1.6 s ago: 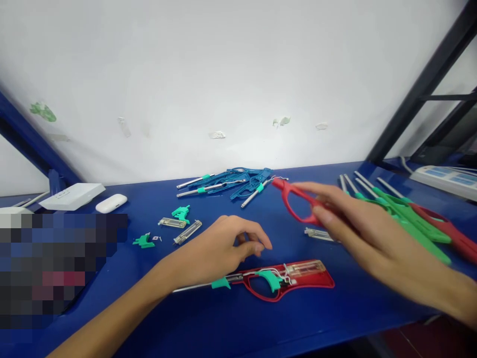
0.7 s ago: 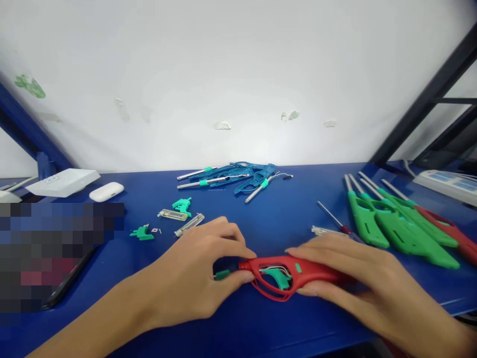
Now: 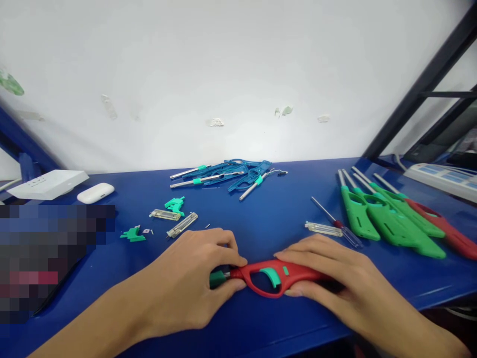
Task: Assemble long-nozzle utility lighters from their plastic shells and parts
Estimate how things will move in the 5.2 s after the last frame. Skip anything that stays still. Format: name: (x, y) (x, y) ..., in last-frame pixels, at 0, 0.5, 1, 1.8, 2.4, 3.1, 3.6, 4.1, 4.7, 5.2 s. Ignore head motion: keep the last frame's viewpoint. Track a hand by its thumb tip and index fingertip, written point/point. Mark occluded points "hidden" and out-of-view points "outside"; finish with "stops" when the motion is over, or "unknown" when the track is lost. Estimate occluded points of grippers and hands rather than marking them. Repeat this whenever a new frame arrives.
red lighter body with long metal nozzle: (262, 280) (264, 280) (266, 278) (267, 273) (268, 270) (285, 211) (275, 225) (273, 223) (251, 216) (254, 219)
red plastic shell cover: (292, 274) (295, 273) (297, 274) (291, 276) (297, 275) (321, 237) (308, 253) (307, 250) (279, 237) (282, 241)
left hand: (244, 278)/(248, 281) (238, 277)/(241, 288) (253, 278)/(244, 278) (256, 270)/(259, 278) (253, 256)/(258, 263) (298, 222)/(281, 261) (294, 234)/(277, 278) (295, 230)/(282, 249) (261, 199)/(256, 224) (263, 200)/(270, 216)
right hand: (291, 286)/(278, 262) (288, 287)/(275, 258) (291, 282)/(284, 265) (297, 287)/(283, 269) (311, 288)/(298, 281) (328, 233)/(297, 245) (314, 255)/(312, 295) (315, 248)/(318, 287) (306, 265)/(302, 304) (307, 265)/(315, 304)

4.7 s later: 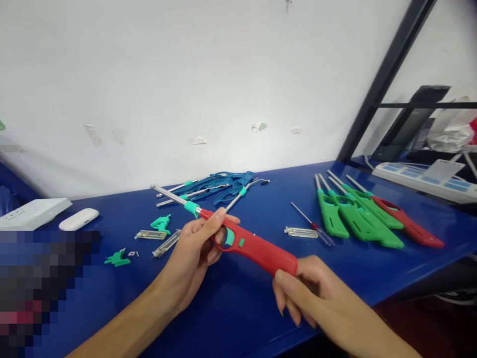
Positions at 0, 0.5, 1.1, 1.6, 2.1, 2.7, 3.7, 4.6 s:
red lighter body with long metal nozzle: (227, 230) (230, 232) (252, 257) (252, 255) (252, 250) (250, 226) (246, 225) (246, 227)
red plastic shell cover: (252, 247) (255, 250) (282, 290) (276, 277) (277, 274) (269, 252) (263, 249) (263, 251)
left hand: (233, 214)/(232, 237) (235, 215)/(244, 228) (259, 239)/(275, 259) (258, 237)/(273, 253) (255, 230)/(261, 238) (300, 285)/(265, 225) (295, 276)/(263, 225) (289, 273)/(271, 241)
right hand: (273, 270)/(279, 308) (275, 270)/(290, 307) (281, 280)/(242, 257) (271, 267)/(243, 258) (278, 258)/(248, 245) (272, 237)/(254, 237) (267, 238)/(251, 238) (262, 242)/(252, 241)

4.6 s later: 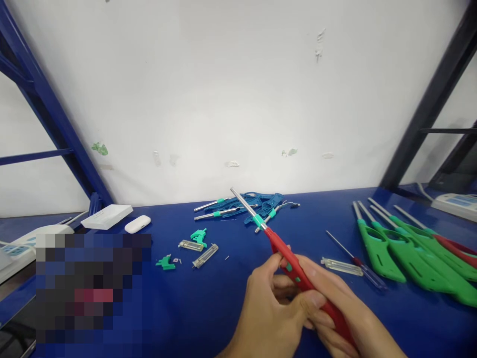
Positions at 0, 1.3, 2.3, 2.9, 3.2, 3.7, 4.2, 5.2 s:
red lighter body with long metal nozzle: (282, 250) (292, 243) (273, 249) (273, 250) (270, 252) (271, 251) (272, 245) (262, 242)
red plastic shell cover: (301, 277) (310, 275) (295, 281) (297, 280) (293, 280) (295, 282) (294, 279) (290, 262)
left hand: (334, 304)/(309, 268) (295, 263)/(287, 250) (290, 254)/(286, 244) (296, 262)/(290, 251) (292, 257)/(285, 254) (291, 266)/(284, 249) (294, 257)/(282, 238) (275, 235)/(271, 223)
right hand: (301, 267)/(285, 266) (309, 257)/(283, 254) (287, 281)/(287, 313) (286, 283)/(292, 316) (282, 291)/(278, 296) (284, 289)/(280, 305) (283, 286)/(285, 315) (303, 268)/(289, 250)

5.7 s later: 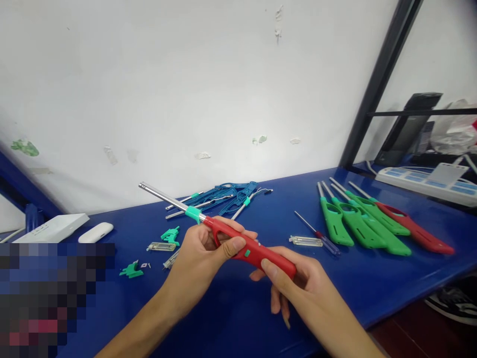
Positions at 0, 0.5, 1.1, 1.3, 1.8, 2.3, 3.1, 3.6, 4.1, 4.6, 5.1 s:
red lighter body with long metal nozzle: (227, 234) (227, 234) (234, 227) (233, 231) (234, 231) (235, 232) (251, 248) (249, 246) (258, 236) (256, 239) (256, 239)
red plastic shell cover: (253, 252) (254, 253) (260, 246) (259, 249) (258, 250) (259, 250) (277, 273) (274, 274) (278, 259) (273, 262) (273, 261)
left hand: (248, 233)/(243, 231) (254, 235)/(246, 233) (213, 203)/(222, 206) (207, 200)/(211, 201) (223, 211)/(225, 206) (221, 208)/(228, 208) (237, 222)/(246, 224) (236, 221)/(245, 222) (278, 267)/(267, 243) (278, 267)/(284, 257) (279, 272)/(278, 250)
right hand: (261, 260)/(249, 265) (264, 260)/(256, 270) (271, 248)/(268, 275) (269, 251)/(266, 277) (268, 252)/(266, 279) (265, 255)/(258, 266) (278, 255)/(255, 263) (274, 260)/(247, 254) (278, 246)/(260, 248) (274, 252)/(258, 250) (276, 250)/(260, 241)

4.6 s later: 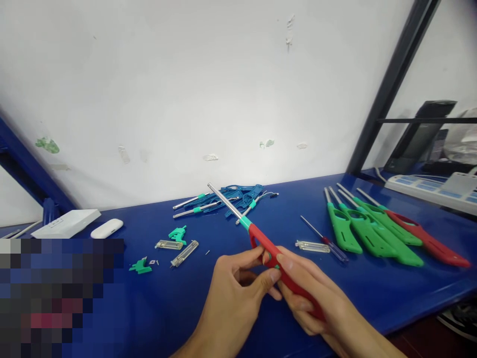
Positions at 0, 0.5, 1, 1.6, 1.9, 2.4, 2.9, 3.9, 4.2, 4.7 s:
red lighter body with long metal nozzle: (263, 242) (262, 242) (261, 241) (261, 242) (268, 288) (268, 283) (258, 286) (258, 286) (258, 286) (274, 283)
red plastic shell cover: (280, 265) (280, 263) (281, 269) (279, 259) (296, 293) (285, 281) stops
tiny silver screw: (207, 252) (207, 252) (207, 252) (207, 252) (207, 252) (207, 252) (206, 253) (227, 245) (233, 242) hidden
left hand: (286, 270)/(291, 261) (286, 275)/(285, 253) (279, 266)/(284, 259) (245, 248)/(253, 244) (288, 304)/(286, 263) (274, 290)/(269, 267) (199, 247)/(199, 252) (204, 243)/(205, 255) (223, 242)/(225, 248) (265, 275)/(272, 284)
right hand: (282, 254)/(264, 253) (284, 252)/(265, 243) (283, 252)/(263, 250) (279, 264)/(272, 237) (303, 312)/(282, 269) (291, 293)/(275, 261) (317, 246)/(307, 241) (327, 233)/(323, 231) (332, 238)/(326, 236) (281, 274)/(282, 278)

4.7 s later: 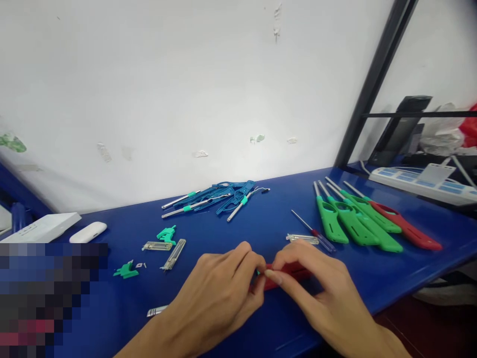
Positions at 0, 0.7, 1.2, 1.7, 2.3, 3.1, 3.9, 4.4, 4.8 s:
red lighter body with long metal nozzle: (266, 278) (269, 280) (264, 282) (269, 277) (260, 270) (254, 267) (252, 259) stops
red plastic shell cover: (276, 276) (275, 281) (272, 282) (278, 275) (277, 266) (271, 261) (268, 255) stops
tiny silver screw: hidden hidden hidden (262, 305) hidden hidden hidden (289, 236) (290, 240)
left hand: (256, 272)/(263, 281) (262, 271)/(268, 276) (265, 269)/(266, 272) (261, 273)/(266, 277) (251, 261)/(254, 265) (255, 275)/(254, 267) (245, 264)/(253, 259) (249, 268)/(257, 254) (250, 269)/(258, 257)
right hand: (272, 270)/(273, 274) (274, 268)/(271, 277) (278, 268)/(274, 278) (288, 260)/(285, 266) (264, 308)/(261, 313) (270, 298)/(270, 309) (307, 238)/(295, 234) (302, 240)/(288, 233) (297, 241)/(290, 241)

